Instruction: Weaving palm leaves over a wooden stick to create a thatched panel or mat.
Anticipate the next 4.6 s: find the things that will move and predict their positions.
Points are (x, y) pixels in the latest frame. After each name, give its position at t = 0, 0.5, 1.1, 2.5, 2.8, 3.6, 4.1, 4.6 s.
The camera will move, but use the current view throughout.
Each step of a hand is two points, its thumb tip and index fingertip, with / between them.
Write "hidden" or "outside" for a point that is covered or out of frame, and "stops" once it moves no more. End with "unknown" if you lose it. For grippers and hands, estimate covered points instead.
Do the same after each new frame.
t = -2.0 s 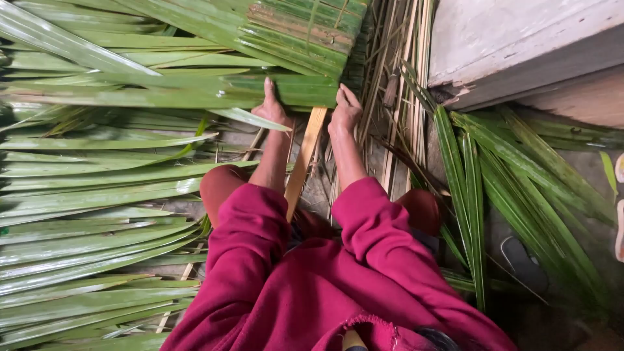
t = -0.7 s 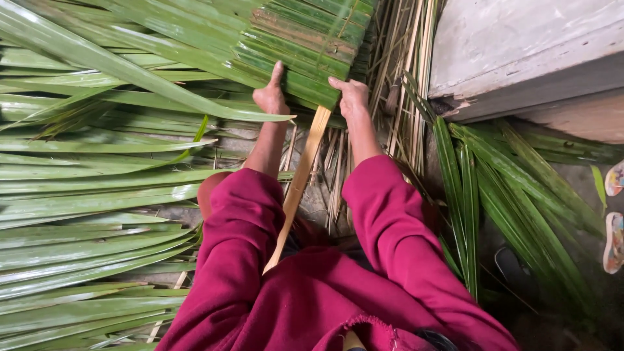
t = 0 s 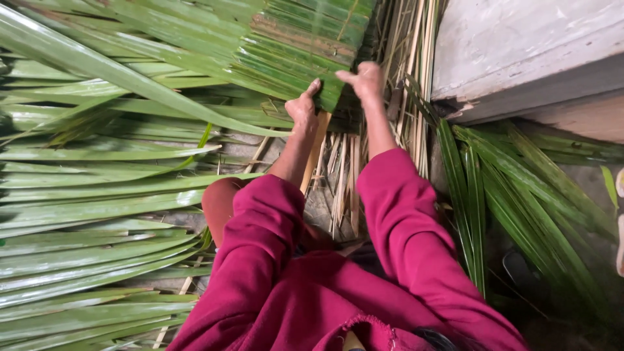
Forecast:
woven palm leaf panel: (297, 44) (298, 37) (302, 37) (299, 39) (305, 36) (304, 33) (303, 37) (301, 37)
thin stitching strip: (320, 18) (348, 30) (383, 31) (338, 39) (325, 68) (312, 83) (291, 49) (292, 65)
right hand: (340, 72)/(364, 76) (350, 29)/(345, 29) (344, 66)/(342, 66) (346, 73)/(349, 69) (343, 86)/(341, 76) (343, 97)/(344, 92) (335, 92)/(338, 89) (326, 95)/(325, 91)

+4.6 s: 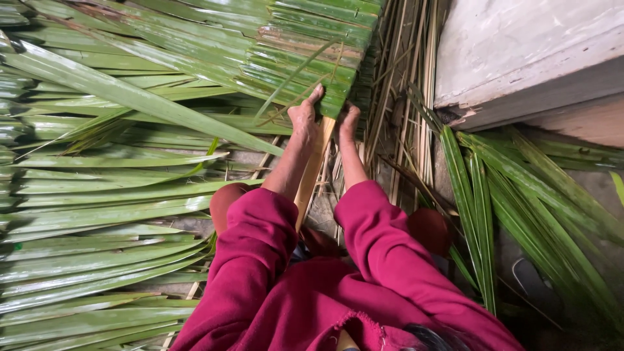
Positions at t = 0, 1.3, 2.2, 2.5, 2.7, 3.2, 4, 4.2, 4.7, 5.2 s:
woven palm leaf panel: (306, 47) (305, 55) (299, 56) (296, 56) (299, 54) stops
flat wooden stick: (311, 172) (314, 168) stops
thin stitching strip: (293, 74) (330, 82) (320, 87) (323, 86) (343, 59) (330, 78) (340, 66) (337, 70) (330, 71) (330, 77)
left hand: (321, 88)/(313, 98) (320, 95)/(311, 100) (324, 95)/(312, 104) (320, 95)/(307, 104) (319, 98)/(305, 109) (314, 97)/(310, 108) (316, 95)/(313, 107) (316, 97)/(315, 107) (320, 95)/(308, 105) (320, 97)/(308, 108)
right hand: (331, 102)/(330, 98) (320, 107)/(323, 108) (315, 112)/(312, 110) (313, 116)/(311, 115) (317, 115)/(314, 116) (352, 88)/(347, 84) (336, 72)/(334, 68) (334, 74)/(330, 72) (327, 108)/(327, 96) (312, 109)/(320, 111)

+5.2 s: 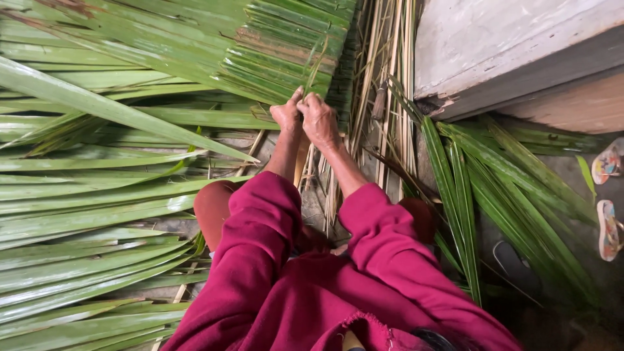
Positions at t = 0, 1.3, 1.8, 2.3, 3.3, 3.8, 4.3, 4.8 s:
thin stitching strip: (314, 70) (319, 53) (318, 58) (321, 54) (319, 74) (333, 72) (335, 88) (333, 99)
left hand: (304, 91)/(292, 103) (303, 89)/(291, 101) (299, 95)/(297, 89) (299, 89)/(293, 100) stops
right hand: (297, 103)/(304, 106) (300, 105)/(302, 103) (293, 108)/(301, 108) (297, 108)/(301, 106) (292, 113)/(298, 95) (298, 106)/(299, 105) (300, 109)/(299, 109) (297, 120)/(295, 118)

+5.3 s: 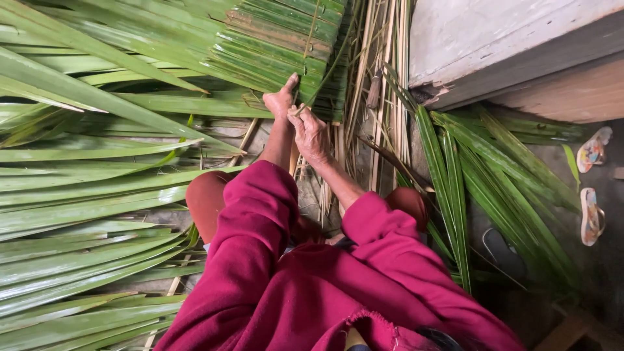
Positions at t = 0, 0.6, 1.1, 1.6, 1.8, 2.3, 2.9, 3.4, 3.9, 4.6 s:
woven palm leaf panel: (273, 33) (271, 34) (274, 35) (276, 40) (275, 46) (276, 49) (281, 73) (276, 69) (276, 62) (271, 67)
flat wooden stick: (294, 158) (293, 160) (294, 156) (292, 157) (289, 158) (289, 173) (304, 110) (299, 110) (296, 111) (293, 112)
thin stitching strip: (327, 76) (306, 61) (314, 86) (282, 74) stops
broad green palm leaves: (438, 177) (438, 177) (438, 177) (438, 177) (438, 177) (438, 177) (438, 177) (438, 177) (431, 170) (415, 150)
narrow green palm leaf: (455, 195) (455, 195) (455, 195) (455, 195) (455, 195) (455, 195) (455, 195) (455, 195) (448, 173) (435, 172)
left hand: (299, 78)/(283, 90) (299, 77)/(284, 89) (297, 76)/(285, 87) (293, 76)/(282, 95) (281, 85)/(282, 101) (301, 113)/(294, 110) (303, 128)/(300, 106) (299, 131)/(294, 109) stops
right hand: (289, 114)/(288, 112) (288, 119)/(293, 125) (291, 117)/(292, 119) (296, 117)/(303, 96) (327, 119)/(331, 104) (382, 162)/(386, 151) (381, 159)/(384, 150) (384, 150)/(387, 146) (430, 175)/(459, 170) (420, 180)/(440, 160)

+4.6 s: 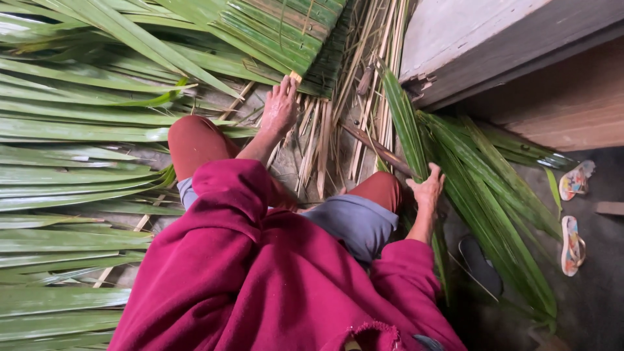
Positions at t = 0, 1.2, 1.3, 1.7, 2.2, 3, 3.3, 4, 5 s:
flat wooden stick: (294, 78) (286, 119) stops
broad green palm leaves: (411, 141) (390, 140) (392, 141) (387, 134) (391, 138) (384, 131) (379, 117) (389, 101) (414, 130)
narrow green palm leaf: (427, 166) (432, 147) (433, 139) (421, 155) (421, 155) (421, 155) (421, 155) hidden hidden
left hand: (294, 107)/(293, 81) (378, 111)/(374, 108) (380, 112)/(374, 109) (380, 108)/(371, 101) (377, 126)/(376, 98) (368, 87)/(366, 65) (363, 77)/(363, 60) (353, 72)/(359, 75) (360, 94)/(360, 97)
right hand: (407, 179)/(430, 163) (413, 168)/(436, 167) (405, 160)/(437, 153) (363, 163)/(385, 134) (369, 170)/(376, 140) (374, 137)/(366, 121) (379, 126)/(370, 112) (394, 110)/(397, 80) (397, 126)/(395, 100)

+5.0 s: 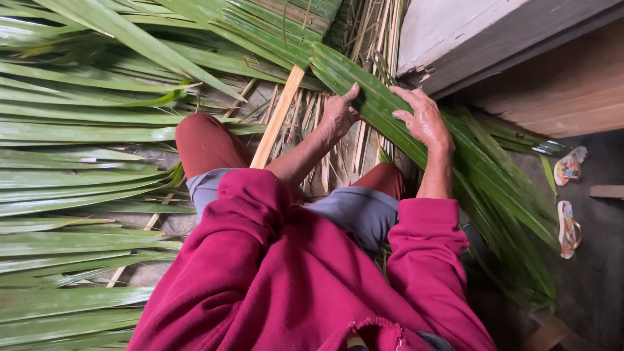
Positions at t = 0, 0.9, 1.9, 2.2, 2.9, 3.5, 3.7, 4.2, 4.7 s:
flat wooden stick: (277, 117) (277, 117) (277, 117) (277, 117) (277, 117) (276, 143) (276, 142) (277, 135) (277, 135)
broad green palm leaves: (409, 127) (368, 104) (345, 105) (345, 106) (341, 103) (341, 101) (346, 90) (342, 83) (337, 87)
left hand: (355, 85)/(356, 88) (270, 64)/(277, 74) (263, 63)/(263, 70) (275, 65)/(279, 75) (279, 65)/(281, 75) (278, 62)/(274, 70) (278, 51)/(280, 68) (272, 45)/(274, 55) (274, 42)/(275, 55)
right hand: (395, 117)/(392, 90) (321, 81)/(312, 59) (318, 85)/(305, 74) (319, 85)/(305, 73) (314, 83)/(318, 83) (284, 129)/(299, 116) (286, 126)/(290, 100) (287, 117)/(291, 121) (318, 66)/(334, 70)

